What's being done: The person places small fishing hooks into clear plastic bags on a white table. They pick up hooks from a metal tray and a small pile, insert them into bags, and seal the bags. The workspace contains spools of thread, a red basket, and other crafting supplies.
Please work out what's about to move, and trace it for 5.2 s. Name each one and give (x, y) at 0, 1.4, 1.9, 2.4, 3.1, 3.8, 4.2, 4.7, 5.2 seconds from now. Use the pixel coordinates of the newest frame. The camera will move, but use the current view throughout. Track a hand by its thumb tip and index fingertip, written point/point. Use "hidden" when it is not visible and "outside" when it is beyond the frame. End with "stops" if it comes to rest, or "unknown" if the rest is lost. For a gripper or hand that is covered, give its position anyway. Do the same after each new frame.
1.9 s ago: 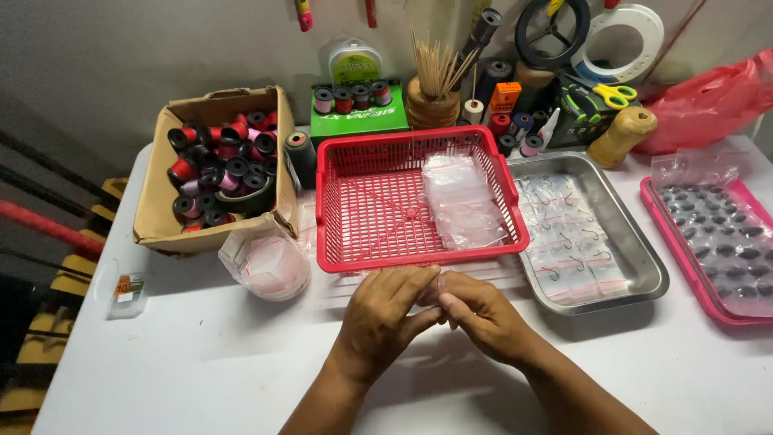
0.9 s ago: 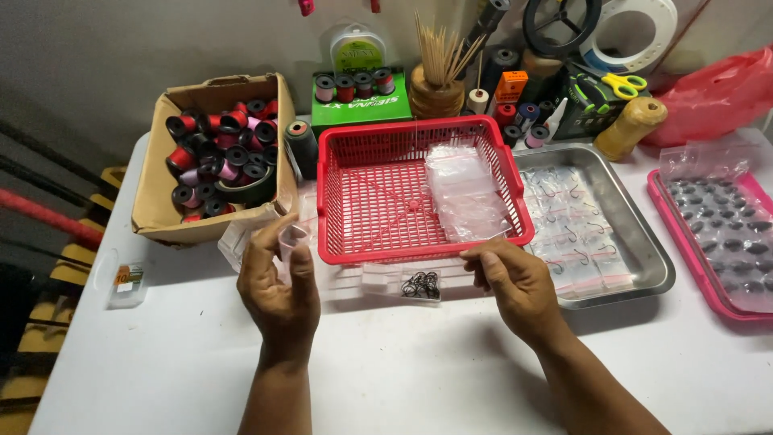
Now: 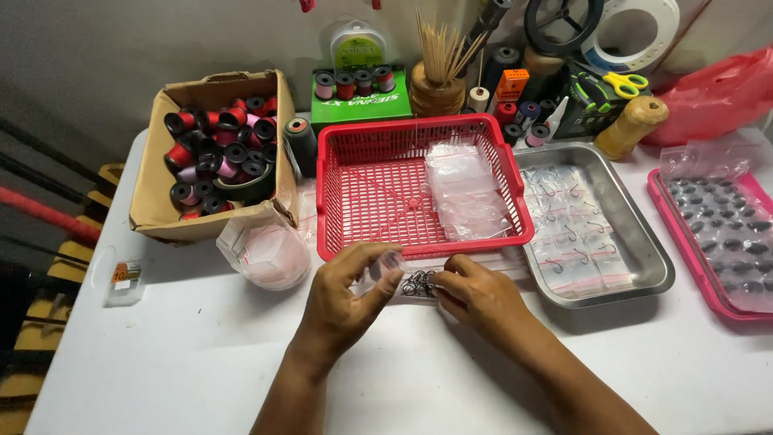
small clear zip bag: (377, 273) (412, 320) (414, 319) (425, 317) (424, 319) (407, 286) (401, 274) stops
left hand: (401, 275)/(401, 250) (436, 333)/(428, 312) (435, 332)/(428, 317) (446, 328)/(432, 325) (447, 331)/(439, 311) (429, 298)/(419, 268) (420, 279)/(412, 253) (413, 271)/(404, 245) (421, 277)/(410, 245)
right hand: (438, 295)/(434, 283) (431, 294)/(431, 284) (431, 287)/(433, 283) (436, 287)/(441, 281) (433, 289)/(439, 284) (442, 284)/(438, 279) (442, 289)/(430, 281) (436, 290)/(422, 276) (435, 278)/(428, 268)

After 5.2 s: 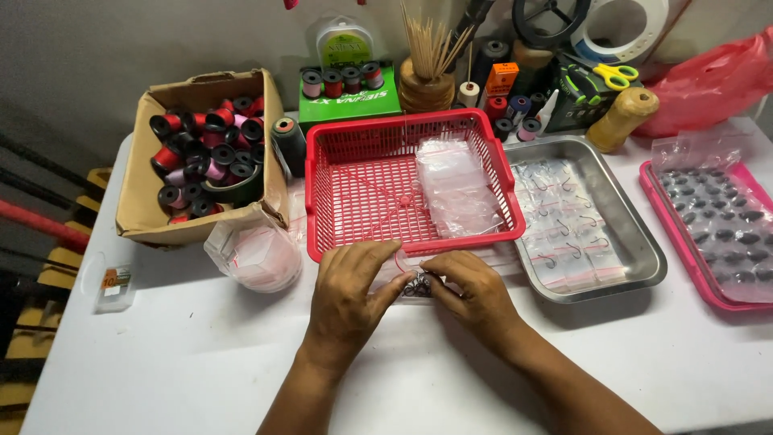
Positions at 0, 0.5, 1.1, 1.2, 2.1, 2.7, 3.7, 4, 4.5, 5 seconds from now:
small clear zip bag: (389, 268) (392, 270) (404, 271) (404, 272) (412, 278) (416, 282) (428, 264) (430, 264) (430, 265) (438, 270)
black fishing hook: hidden (429, 258) (440, 254) (439, 255) (435, 268) (427, 278) (431, 270) (430, 270) (433, 273) hidden
left hand: (412, 276)/(400, 244) (414, 276)/(400, 242) (422, 281)/(415, 251) (422, 281)/(415, 250) (430, 289)/(415, 255) (431, 289)/(420, 260) (426, 281)/(422, 280) (413, 273)/(421, 273) (424, 276)/(426, 280) (430, 280)/(434, 277)
right hand: (427, 276)/(420, 266) (437, 262)/(425, 252) (447, 260)/(441, 253) (449, 257)/(441, 251) (443, 269)/(439, 272) (435, 278)/(427, 285) (446, 271)/(437, 274) (447, 273)/(434, 269) (447, 273)/(432, 270) (441, 274)/(441, 279)

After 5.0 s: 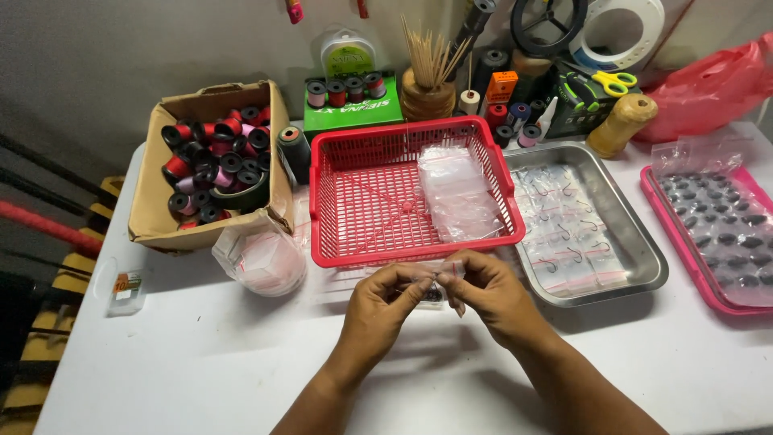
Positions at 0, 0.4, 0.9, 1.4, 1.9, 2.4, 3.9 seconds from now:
small clear zip bag: (437, 272) (433, 266) (423, 280) (420, 284) (426, 282) stops
left hand: (429, 282)/(433, 279) (428, 284)/(434, 279) (421, 282)/(415, 267) (419, 279)/(425, 273) (416, 278)/(422, 273) (419, 280)/(423, 276) (426, 286)/(432, 284)
right hand: (440, 276)/(439, 282) (454, 268)/(439, 268) (435, 278)/(427, 287) (437, 275)/(434, 272) (439, 277)/(438, 271) (442, 276)/(440, 276) (430, 287)/(436, 285)

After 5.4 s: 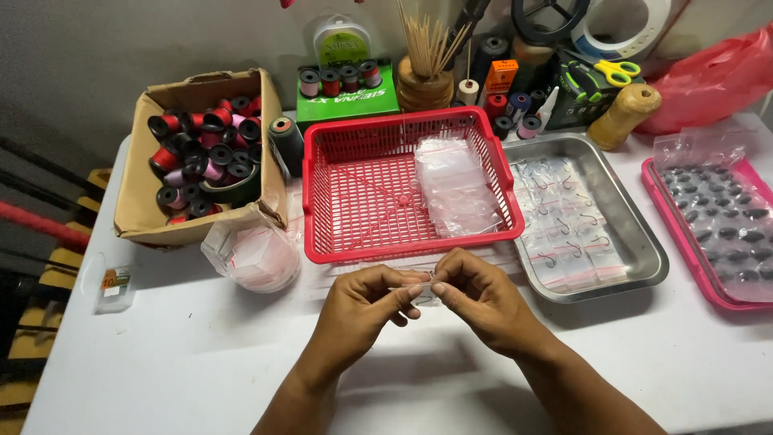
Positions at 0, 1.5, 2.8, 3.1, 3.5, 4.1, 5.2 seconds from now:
small clear zip bag: (423, 288) (603, 249) (552, 196) (552, 195) (545, 204) stops
left hand: (418, 288)/(422, 290) (457, 316)/(450, 301) (455, 320)/(450, 305) (455, 320)/(450, 306) (461, 326)/(453, 312) (312, 263)/(310, 252) (230, 236)/(248, 240)
right hand: (435, 286)/(439, 290) (598, 257)/(593, 242) (547, 189)/(550, 183) (550, 188)/(550, 181) (556, 182)/(553, 178) (407, 300)/(413, 307) (367, 362)/(390, 368)

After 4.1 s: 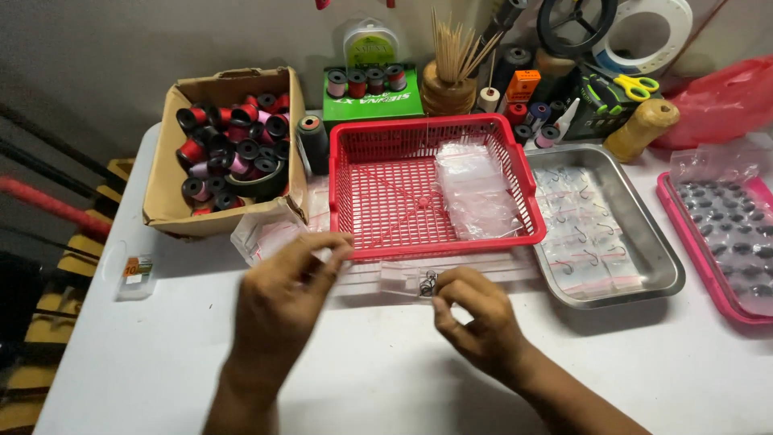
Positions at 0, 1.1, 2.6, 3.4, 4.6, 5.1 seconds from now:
small clear zip bag: hidden hidden (433, 235) (446, 250) (464, 273) (450, 265)
left hand: (349, 259)/(347, 248) (256, 230)/(271, 235) (434, 236)/(433, 239) (443, 256)/(442, 249) (463, 287)/(461, 274) (446, 272)/(444, 264)
right hand: (436, 300)/(442, 307) (392, 360)/(414, 367) (441, 257)/(445, 242) (464, 253)/(458, 247) (475, 250)/(490, 283) (457, 272)/(466, 274)

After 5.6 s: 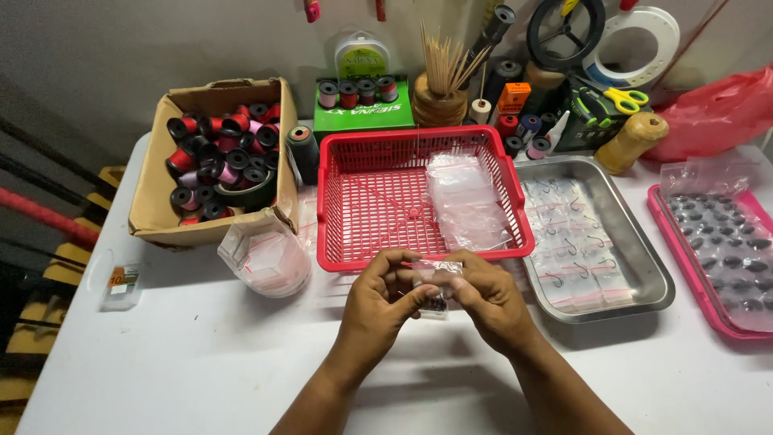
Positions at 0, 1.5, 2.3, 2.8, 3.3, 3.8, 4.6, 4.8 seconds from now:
small clear zip bag: (436, 274) (417, 278) (424, 290) (395, 268) (386, 260) (391, 262) stops
left hand: (435, 289)/(420, 260) (400, 259)/(401, 269) (439, 297)/(432, 264) (412, 275)/(402, 244) (412, 270)/(391, 235) (415, 272)/(396, 237) stops
right hand: (454, 280)/(430, 280) (436, 293)/(418, 285) (426, 297)/(429, 304) (452, 266)/(442, 259) (438, 294)/(436, 296) (426, 298)/(437, 295) (430, 303)/(423, 286) (432, 299)/(428, 291)

